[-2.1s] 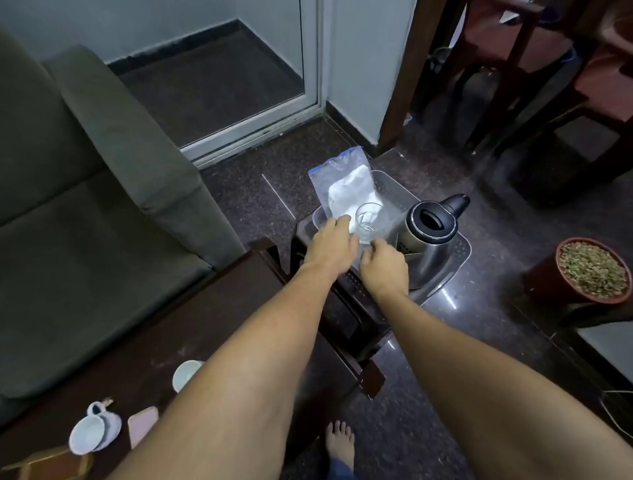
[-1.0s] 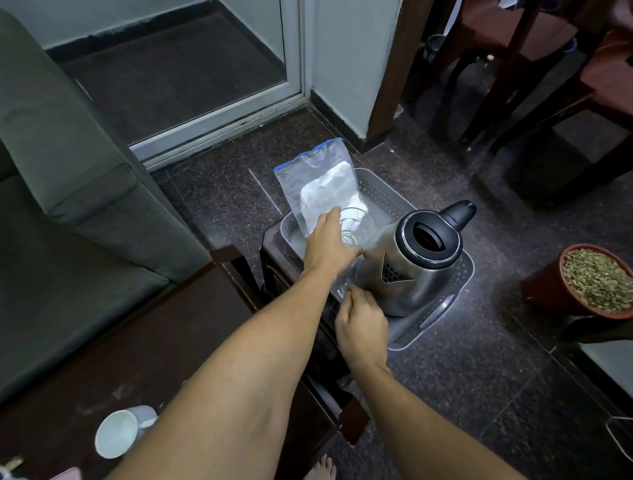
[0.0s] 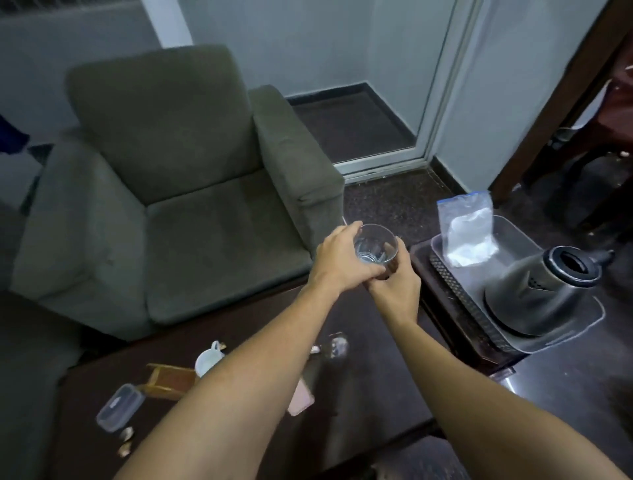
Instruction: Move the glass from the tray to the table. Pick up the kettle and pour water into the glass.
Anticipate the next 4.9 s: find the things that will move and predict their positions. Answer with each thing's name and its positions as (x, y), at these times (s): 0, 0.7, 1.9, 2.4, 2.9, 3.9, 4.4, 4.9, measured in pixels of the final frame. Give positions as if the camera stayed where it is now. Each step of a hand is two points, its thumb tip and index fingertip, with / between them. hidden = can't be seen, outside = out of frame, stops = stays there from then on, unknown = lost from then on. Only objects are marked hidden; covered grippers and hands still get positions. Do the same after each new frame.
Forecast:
clear drinking glass: (375, 247) (223, 325) (208, 419) (209, 418) (205, 414) stops
left hand: (385, 267)/(358, 221) (223, 401)/(210, 369) (193, 479)/(195, 459) (193, 475)/(197, 458) (182, 430)/(190, 417) outside outside/(353, 3) outside
right hand: (364, 277)/(387, 239) (194, 352)/(232, 312) (187, 452)/(212, 411) (190, 458)/(211, 406) (197, 416)/(201, 407) outside outside/(373, 4) outside

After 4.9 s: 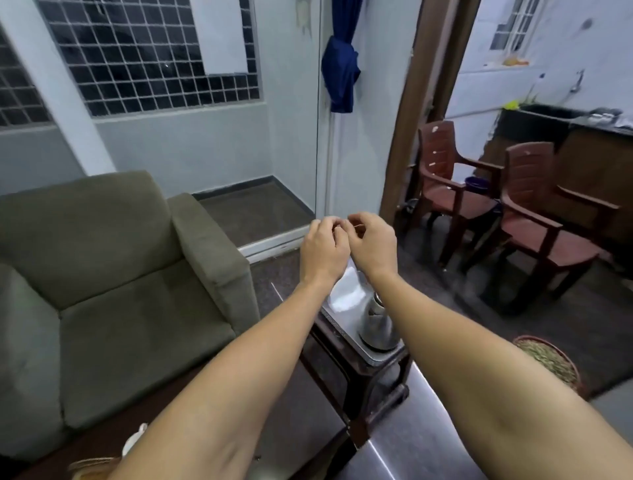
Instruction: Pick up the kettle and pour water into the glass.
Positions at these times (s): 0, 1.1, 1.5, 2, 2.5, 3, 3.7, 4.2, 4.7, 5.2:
steel kettle with black handle: (380, 324) (391, 301) (387, 306) (387, 305) (379, 306) (373, 302) (371, 304) (374, 305) (371, 296) (349, 267)
left hand: (336, 228)/(342, 226) (393, 307)/(393, 309) (404, 319)/(394, 318) (396, 318)/(391, 317) (369, 308)/(365, 307) (356, 297)/(357, 291) (354, 302)/(356, 291) (361, 308)/(356, 292) (355, 302)/(349, 282) (325, 273)/(323, 253)
right hand: (347, 222)/(348, 223) (410, 291)/(404, 286) (403, 299)/(398, 282) (405, 298)/(395, 285) (394, 299)/(397, 290) (384, 302)/(396, 301) (386, 319)/(389, 322) (383, 319)/(390, 324) (380, 310)/(387, 314) (361, 281)/(368, 286)

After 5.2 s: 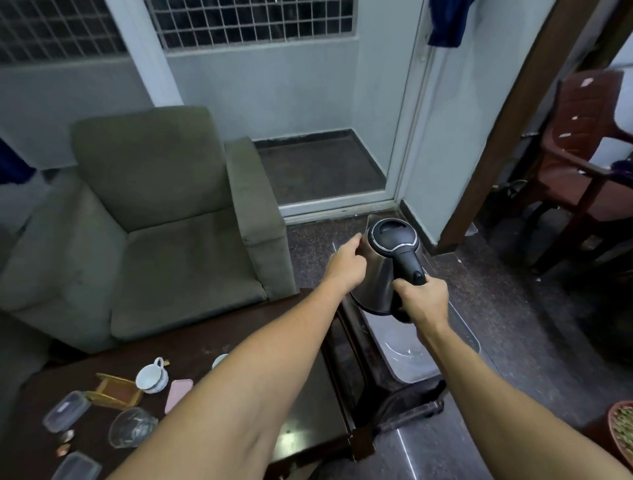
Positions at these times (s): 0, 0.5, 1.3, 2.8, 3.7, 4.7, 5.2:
steel kettle with black handle: (386, 265) (277, 237) (25, 290) (84, 466) (130, 455) (140, 452) (144, 454)
left hand: (352, 265)/(359, 236) (235, 235)/(252, 203) outside/(28, 252) outside/(72, 440) outside/(121, 453) (121, 478)/(133, 451) outside/(140, 452)
right hand: (397, 287)/(407, 296) (290, 253)/(301, 262) outside/(8, 332) (96, 476)/outside (131, 461)/(145, 459) (129, 454)/(148, 446) (132, 448)/(143, 447)

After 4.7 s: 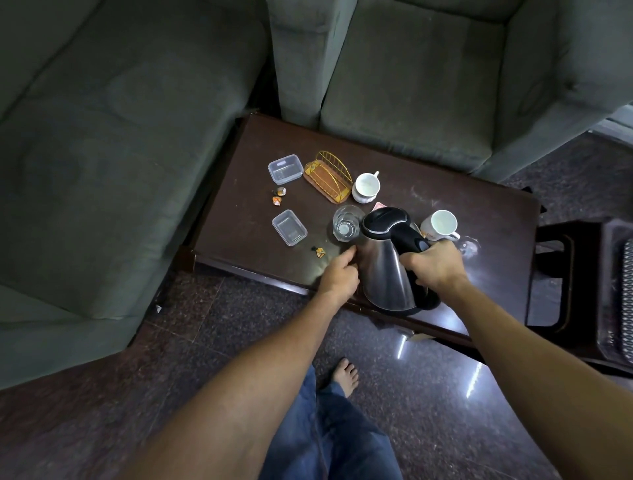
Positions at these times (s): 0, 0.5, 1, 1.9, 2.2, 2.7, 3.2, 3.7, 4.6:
left hand: (357, 267)/(360, 248) (359, 273)/(361, 252) (358, 276)/(366, 253) (355, 278)/(363, 255) (356, 277)/(364, 255) (356, 280)/(374, 256) stops

